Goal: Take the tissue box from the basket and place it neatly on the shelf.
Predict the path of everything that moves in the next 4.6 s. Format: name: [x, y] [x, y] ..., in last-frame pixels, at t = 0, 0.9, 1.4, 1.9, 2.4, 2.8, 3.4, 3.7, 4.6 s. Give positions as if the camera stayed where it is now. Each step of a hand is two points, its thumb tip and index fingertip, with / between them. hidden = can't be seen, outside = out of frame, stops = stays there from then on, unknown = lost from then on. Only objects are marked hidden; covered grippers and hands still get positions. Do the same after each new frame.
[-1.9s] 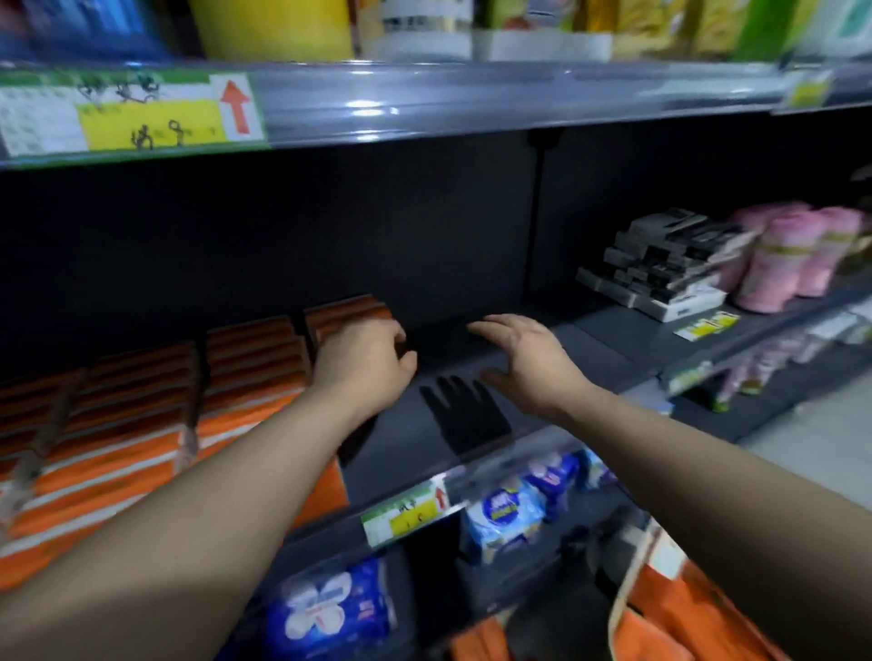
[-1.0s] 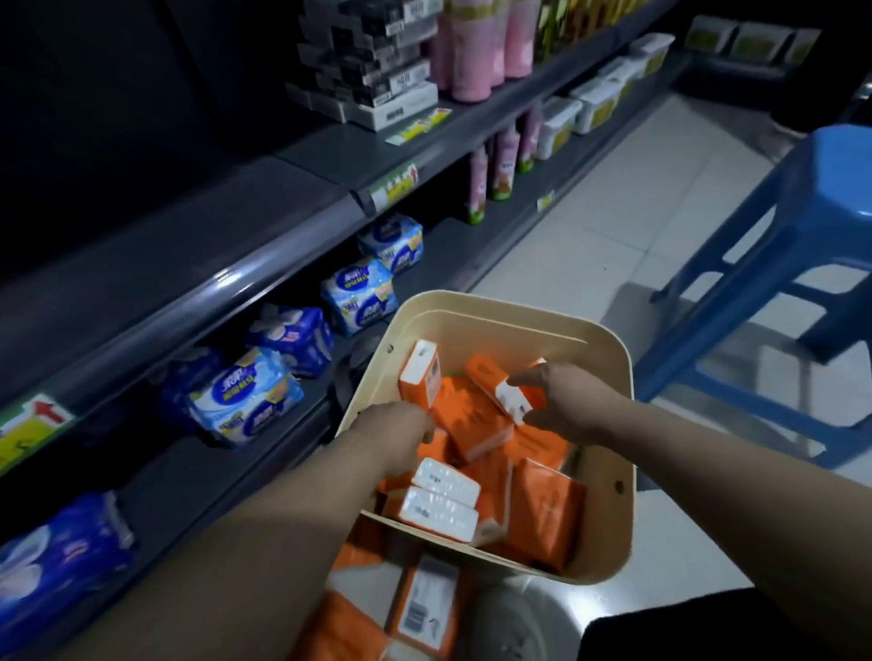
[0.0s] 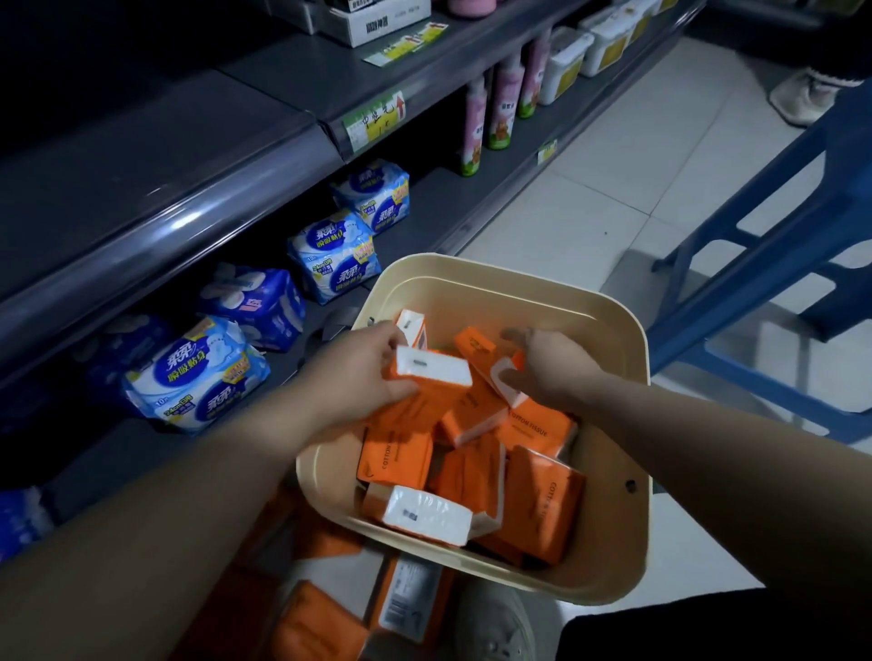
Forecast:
orange tissue pack: [425, 388] [261, 300] outside outside outside outside outside outside outside
orange tissue pack: [488, 363] [455, 277] [227, 195] outside outside outside outside outside outside
left hand: [415, 387]/[406, 352] [245, 253]/[231, 233] outside outside outside outside outside outside outside
right hand: [504, 366]/[501, 332] [466, 265]/[476, 241] [183, 174]/[219, 188] [18, 165]/outside outside outside outside outside outside

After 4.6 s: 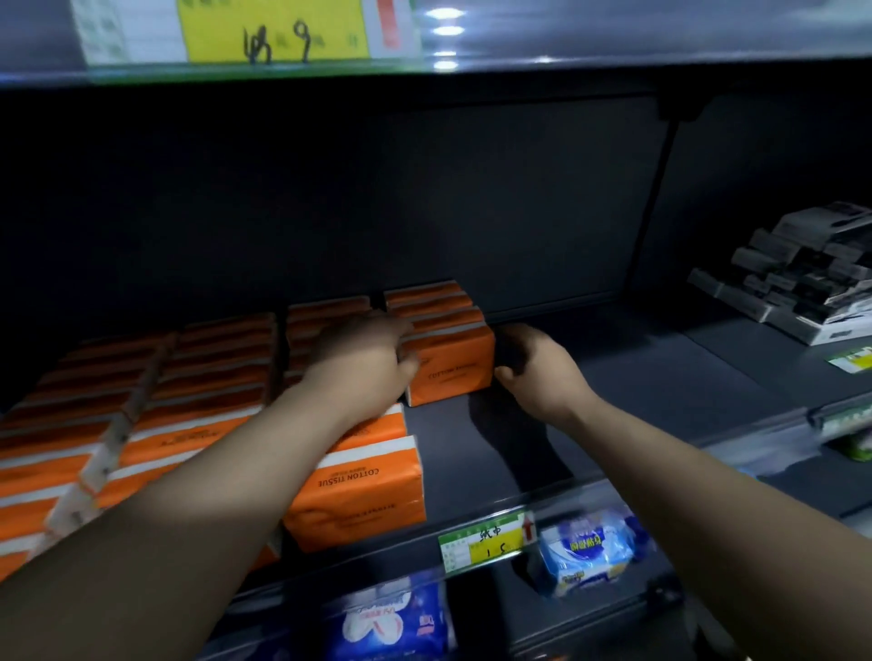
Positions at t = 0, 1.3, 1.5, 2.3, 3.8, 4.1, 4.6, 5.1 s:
orange tissue pack: hidden outside outside outside [475, 390] [468, 386] [465, 385] [459, 366]
orange tissue pack: outside outside outside outside [620, 402] [597, 397] [591, 396] [528, 422]
left hand: [419, 349]/[414, 318] outside outside [801, 645]/[785, 603] [464, 389]/[457, 346] [455, 383]/[433, 350] [447, 380]/[427, 336] [429, 352]/[407, 324]
right hand: [500, 370]/[494, 337] outside outside outside [645, 410]/[643, 378] [620, 396]/[623, 368] [614, 396]/[614, 363] [546, 408]/[527, 385]

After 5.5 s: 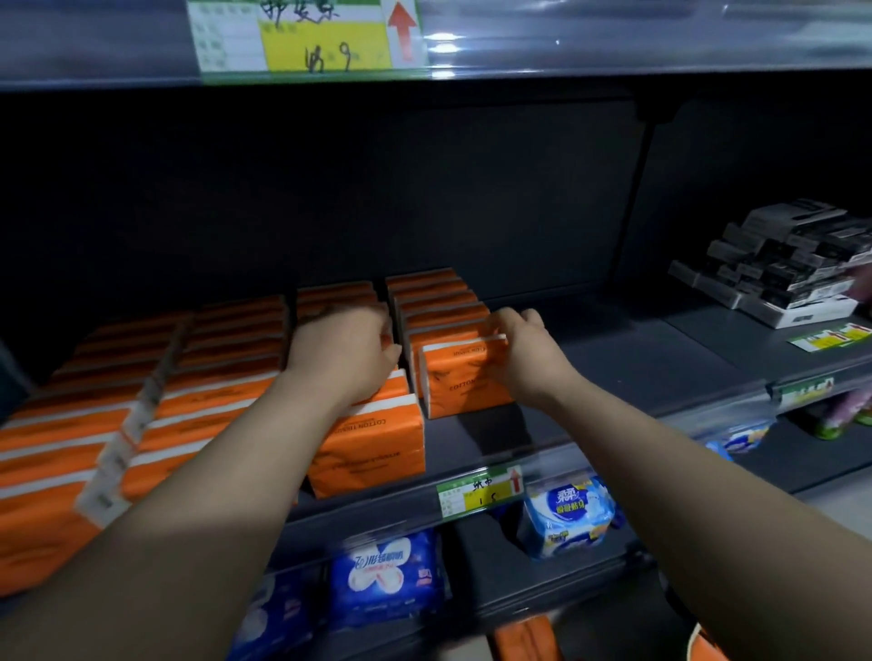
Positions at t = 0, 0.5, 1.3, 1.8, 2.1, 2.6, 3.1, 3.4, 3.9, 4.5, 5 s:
orange tissue pack: outside outside outside outside outside [828, 633] [804, 569] [736, 497] [521, 401] [486, 396] [484, 399]
orange tissue pack: outside outside outside outside outside outside outside outside [726, 457] [620, 409] [596, 421]
left hand: [401, 336]/[389, 325] [446, 380]/[432, 354] [837, 652]/[810, 608] [820, 658]/[849, 655] outside [860, 652]/[851, 589] [840, 572]/[785, 528] [744, 486]/[710, 451] [508, 396]/[501, 352] [468, 388]/[458, 351] [465, 391]/[453, 353]
right hand: [492, 355]/[485, 335] [515, 380]/[535, 313] outside outside outside outside outside outside [726, 410]/[730, 395] [635, 407]/[613, 387] [618, 419]/[599, 379]

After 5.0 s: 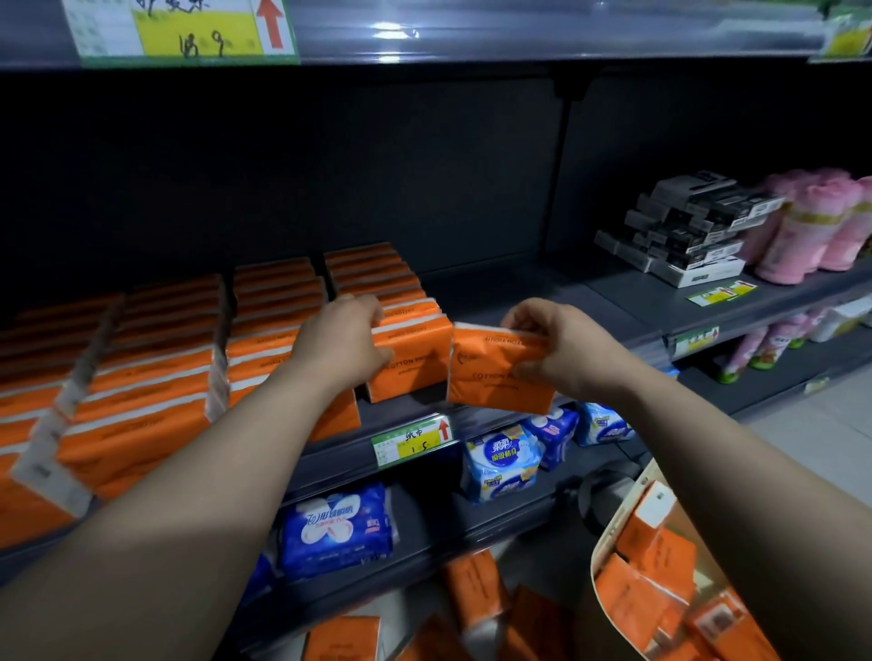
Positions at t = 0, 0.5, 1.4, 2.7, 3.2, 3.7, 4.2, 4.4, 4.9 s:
orange tissue pack: [409, 357] [406, 336] stops
orange tissue pack: [500, 368] [412, 374] stops
orange tissue pack: [631, 600] [631, 600] [631, 600] [639, 622] [649, 614] [686, 559] [702, 511] [670, 475] [549, 333]
orange tissue pack: outside outside outside outside outside [773, 655] [766, 561] [782, 525] [670, 356]
left hand: [394, 352]/[382, 319] [347, 346]/[331, 332] [383, 347]/[372, 335] [650, 582]/[655, 574] [656, 597]/[661, 569] [674, 559]/[692, 522] [689, 506]/[708, 473] [662, 477]/[669, 416] [551, 302]/[530, 266]
right hand: [521, 366]/[505, 332] [447, 362]/[408, 342] [484, 370]/[477, 318] [796, 614]/[773, 572] [793, 623]/[787, 594] [763, 645]/[781, 626] [764, 552]/[775, 536] [778, 501]/[788, 493] [678, 337]/[663, 326]

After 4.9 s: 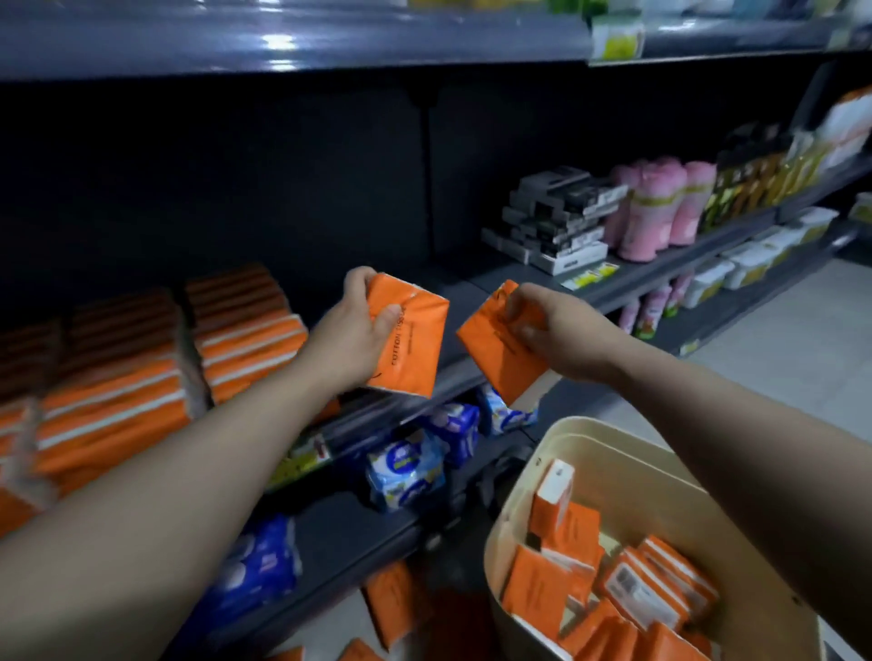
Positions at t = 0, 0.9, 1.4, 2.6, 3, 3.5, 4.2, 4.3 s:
orange tissue pack: [405, 335] [329, 272] [312, 274] [308, 256] stops
orange tissue pack: [507, 343] [396, 286] [388, 294] [326, 291] [320, 279] stops
orange tissue pack: [552, 499] [552, 499] [552, 499] [552, 499] [552, 499] [552, 499] [557, 480] [554, 484]
left hand: [397, 305]/[377, 272] [316, 269]/[314, 262] [289, 260]/[282, 262] [271, 270]/[271, 270] [329, 286]/[321, 266] [519, 433]/[515, 414] [561, 476]/[554, 473] [557, 482]/[554, 476]
right hand: [516, 324]/[504, 316] [398, 281]/[384, 245] [390, 281]/[387, 250] [352, 270]/[336, 235] [395, 305]/[381, 258] [596, 461]/[587, 407] [649, 523]/[644, 485] [653, 528]/[648, 489]

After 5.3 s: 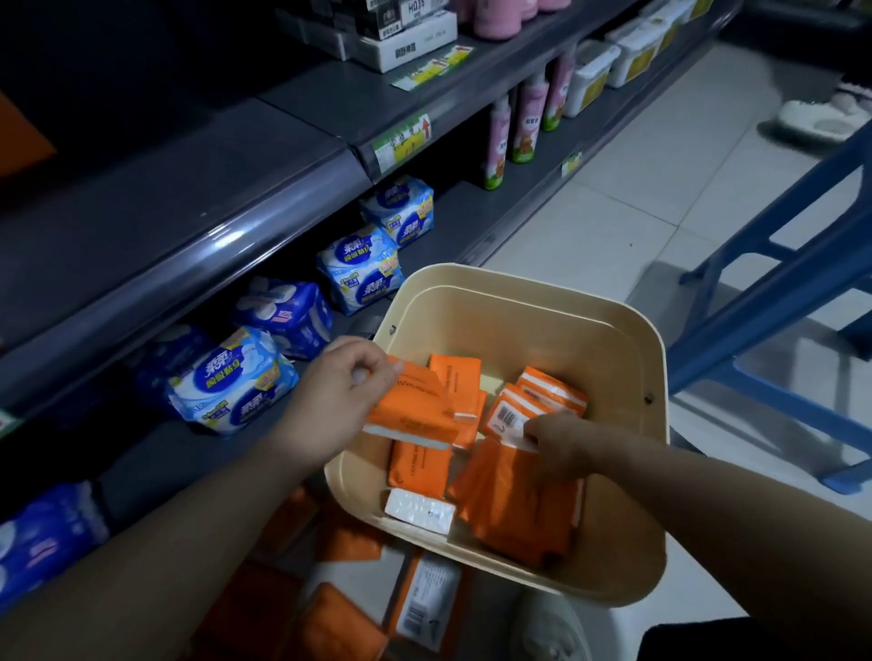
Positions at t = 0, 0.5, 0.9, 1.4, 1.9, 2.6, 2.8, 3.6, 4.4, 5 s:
orange tissue pack: [410, 405] [302, 349] [149, 286] outside [63, 167] outside outside outside outside hidden
orange tissue pack: [531, 497] [470, 377] [341, 260] [181, 110] [139, 81] [135, 126] [86, 124] outside outside outside
left hand: [398, 364]/[389, 381] [290, 359]/[227, 268] [75, 266]/[32, 224] outside outside outside outside outside [154, 276]/[151, 234] [413, 401]/[410, 382]
right hand: [524, 472]/[525, 437] [471, 364]/[487, 320] [341, 226]/[357, 157] [176, 63]/[210, 27] [131, 48]/[164, 43] [130, 123]/[114, 60] [92, 124]/[40, 71] outside [358, 288]/[326, 224] [511, 409]/[502, 376]

